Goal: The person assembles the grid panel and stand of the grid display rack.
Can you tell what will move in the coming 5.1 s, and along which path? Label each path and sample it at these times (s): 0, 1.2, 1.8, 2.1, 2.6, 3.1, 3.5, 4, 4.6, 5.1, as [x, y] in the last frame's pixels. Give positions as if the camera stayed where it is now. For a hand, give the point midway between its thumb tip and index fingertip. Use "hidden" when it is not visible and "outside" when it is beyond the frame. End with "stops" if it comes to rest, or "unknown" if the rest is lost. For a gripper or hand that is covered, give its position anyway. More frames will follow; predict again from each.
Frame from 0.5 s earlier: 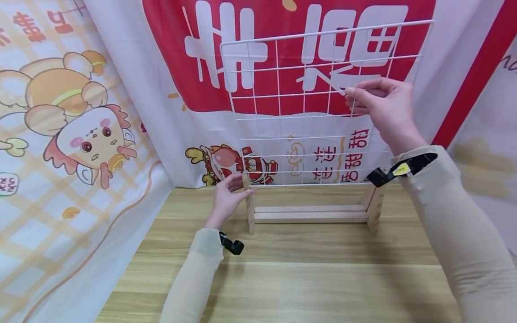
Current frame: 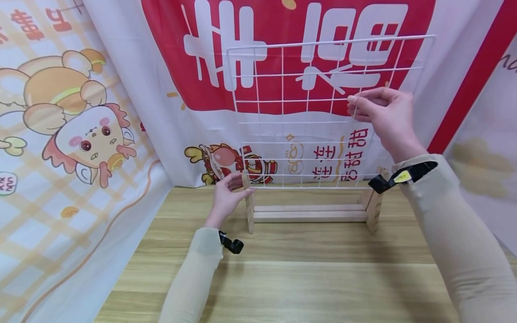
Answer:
white wire grid panel: [320, 121] [313, 137] [313, 143] [312, 149] [312, 153] [311, 154] [311, 155] [312, 159] stops
left hand: [246, 181] [243, 183] [244, 181] [244, 181] [243, 182] [244, 181] [244, 181] [244, 181] [243, 178] [236, 146]
right hand: [350, 95] [341, 113] [340, 120] [338, 126] [337, 131] [337, 133] [337, 134] [336, 138] [334, 142] [334, 142]

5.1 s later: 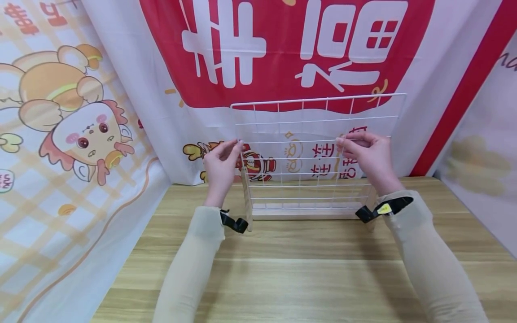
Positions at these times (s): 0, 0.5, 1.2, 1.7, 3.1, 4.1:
right hand: [337, 137] [342, 138] [399, 130] [390, 127] [385, 132] unknown

